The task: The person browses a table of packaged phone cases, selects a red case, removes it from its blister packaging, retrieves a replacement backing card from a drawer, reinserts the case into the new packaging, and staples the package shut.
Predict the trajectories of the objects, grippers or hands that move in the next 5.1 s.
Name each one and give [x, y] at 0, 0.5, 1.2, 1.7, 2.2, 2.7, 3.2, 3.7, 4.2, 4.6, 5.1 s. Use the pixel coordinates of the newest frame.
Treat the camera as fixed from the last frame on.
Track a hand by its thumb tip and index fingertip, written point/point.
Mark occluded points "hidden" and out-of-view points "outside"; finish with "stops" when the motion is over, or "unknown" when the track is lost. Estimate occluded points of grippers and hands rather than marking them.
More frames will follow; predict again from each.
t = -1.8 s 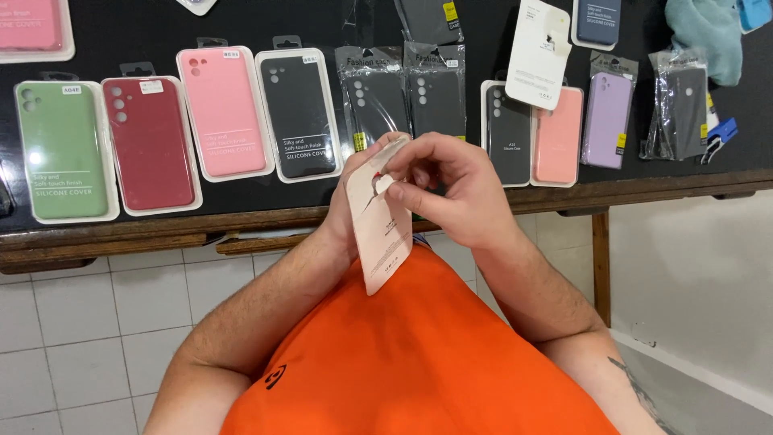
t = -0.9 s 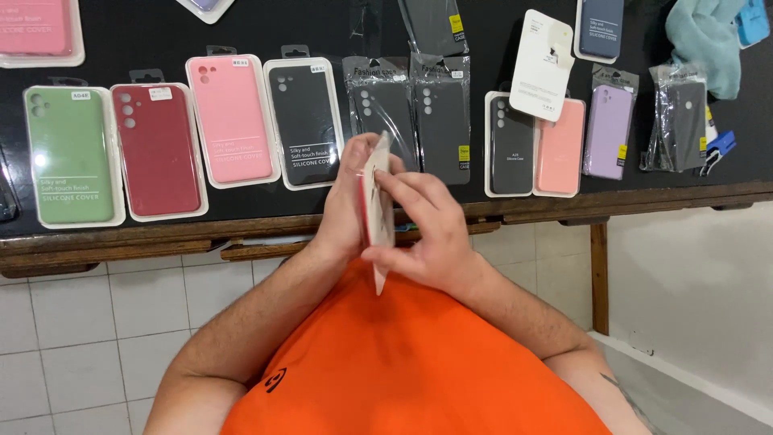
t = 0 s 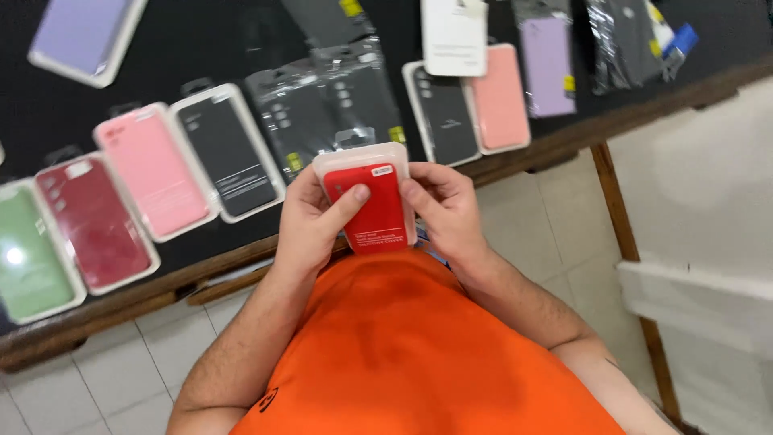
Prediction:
red phone case in blister package: [368, 202] [495, 175] [658, 104] [681, 83] [676, 60] [672, 49] [671, 55] [669, 59] [668, 43] [670, 42] [678, 20]
blue stapler: [679, 48] [679, 48] [668, 55] [752, 30] [728, 22] [681, 33] [701, 30] [713, 26] [694, 54] [668, 70] [676, 76]
left hand: [372, 189]/[361, 167] [509, 165]/[490, 147] [674, 76]/[646, 62] [698, 51]/[665, 35] [696, 25]/[659, 5] [692, 18]/outside [688, 23]/[655, 1] [686, 27]/[653, 5] [687, 1]/outside outside outside
right hand: [400, 183]/[393, 172] [573, 158]/[554, 140] [655, 67]/[678, 40] [737, 49]/[703, 38] [715, 39]/[689, 19] [660, 45]/[664, 24] [684, 42]/[681, 21] [698, 38]/[695, 18] [683, 66]/[677, 47] [658, 80]/[658, 57] [670, 90]/[660, 69]

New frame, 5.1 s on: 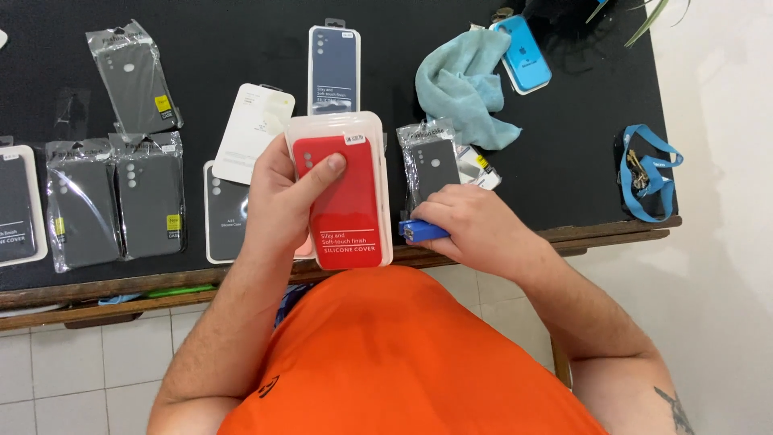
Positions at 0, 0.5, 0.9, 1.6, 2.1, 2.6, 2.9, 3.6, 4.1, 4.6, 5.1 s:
red phone case in blister package: [342, 192] [341, 190] [341, 193] [367, 232] [345, 257] [333, 261] [324, 262] [306, 283] [294, 282] [275, 283] [221, 218]
blue stapler: [425, 231] [413, 248] [406, 254] [442, 211] [432, 223] [416, 226] [408, 225] [373, 238] [359, 242] [353, 228] [394, 231]
left hand: [341, 161]/[329, 140] [338, 159]/[324, 138] [344, 160]/[329, 138] [357, 211]/[362, 193] [343, 239]/[357, 223] [335, 239]/[353, 225] [327, 237]/[343, 227] [327, 267]/[344, 258] [320, 266]/[329, 261] [303, 266]/[306, 267] [176, 205]/[166, 179]
right hand: [416, 243]/[418, 220] [405, 259]/[402, 238] [404, 263]/[401, 240] [400, 224]/[409, 212] [423, 216]/[420, 200] [412, 226]/[416, 204] [405, 227]/[411, 206] [379, 230]/[389, 212] [374, 241]/[378, 220] [360, 227]/[368, 208] [378, 232]/[383, 223]

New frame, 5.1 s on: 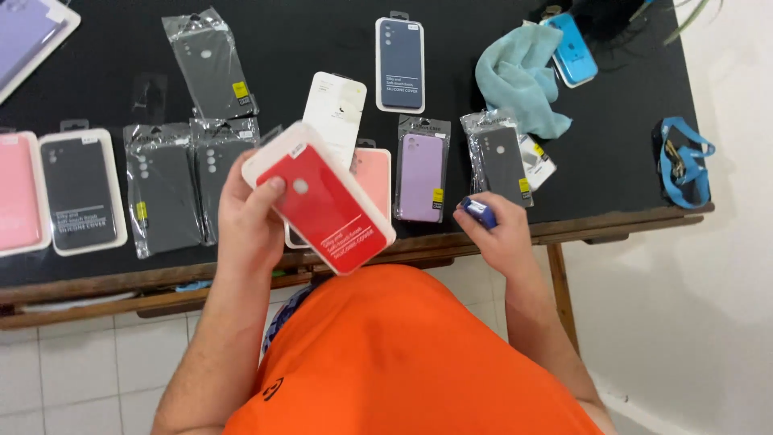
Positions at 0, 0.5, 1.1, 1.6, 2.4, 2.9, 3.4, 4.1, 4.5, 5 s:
red phone case in blister package: [320, 199] [321, 238] [316, 221] [351, 218] [349, 205] [284, 189] [277, 197] [302, 201] stops
blue stapler: [479, 213] [462, 213] [441, 209] stops
empty white blister package with torn backing: [332, 118] [332, 118] [332, 118] [332, 118] [332, 118] [332, 118] [330, 120] [363, 128] [323, 171] [343, 165]
left hand: [283, 185]/[268, 160] [316, 243]/[316, 218] [319, 235]/[318, 211] [351, 235]/[352, 200] [341, 211]/[332, 177] [278, 188]/[264, 173] [274, 197]/[237, 159] [300, 193]/[269, 138] [278, 174]/[280, 149] [292, 181]/[297, 152]
right hand: [455, 215]/[460, 207] [456, 221]/[475, 197] [421, 218]/[429, 198] [388, 191]/[382, 178] [370, 213]/[367, 193] [365, 226]/[366, 190] [332, 182]/[332, 140] [435, 144]/[420, 131] [367, 221]/[358, 198] [426, 187]/[367, 180]

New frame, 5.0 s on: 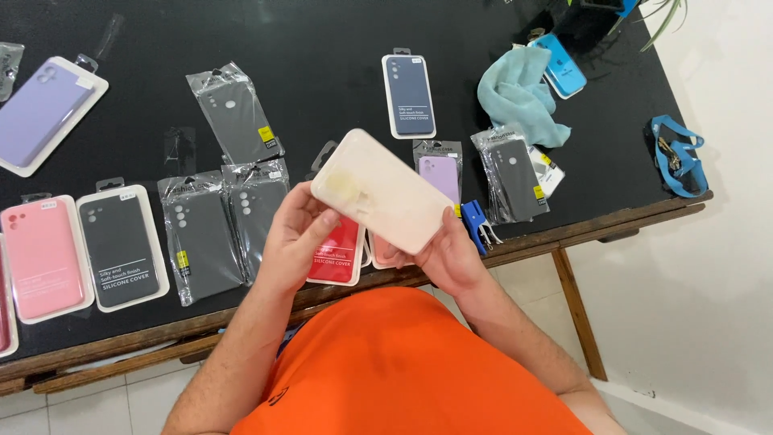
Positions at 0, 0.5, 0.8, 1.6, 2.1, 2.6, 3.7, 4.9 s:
empty white blister package with torn backing: [382, 192] [451, 157] [407, 176] [418, 175] [409, 177] [377, 198] [390, 198] [355, 214]
left hand: [337, 213]/[337, 185] [289, 194]/[285, 179] [334, 209]/[331, 194] [337, 215]/[333, 200] [365, 225]/[368, 211] [366, 228]/[373, 190] [357, 223]/[343, 183] [333, 228]/[355, 188]
right hand: [456, 204]/[397, 204] [485, 211]/[460, 180] [472, 208]/[411, 204] [461, 220]/[421, 206] [456, 224]/[411, 217] [402, 254]/[402, 210] [405, 266]/[388, 239] [378, 308]/[394, 216]

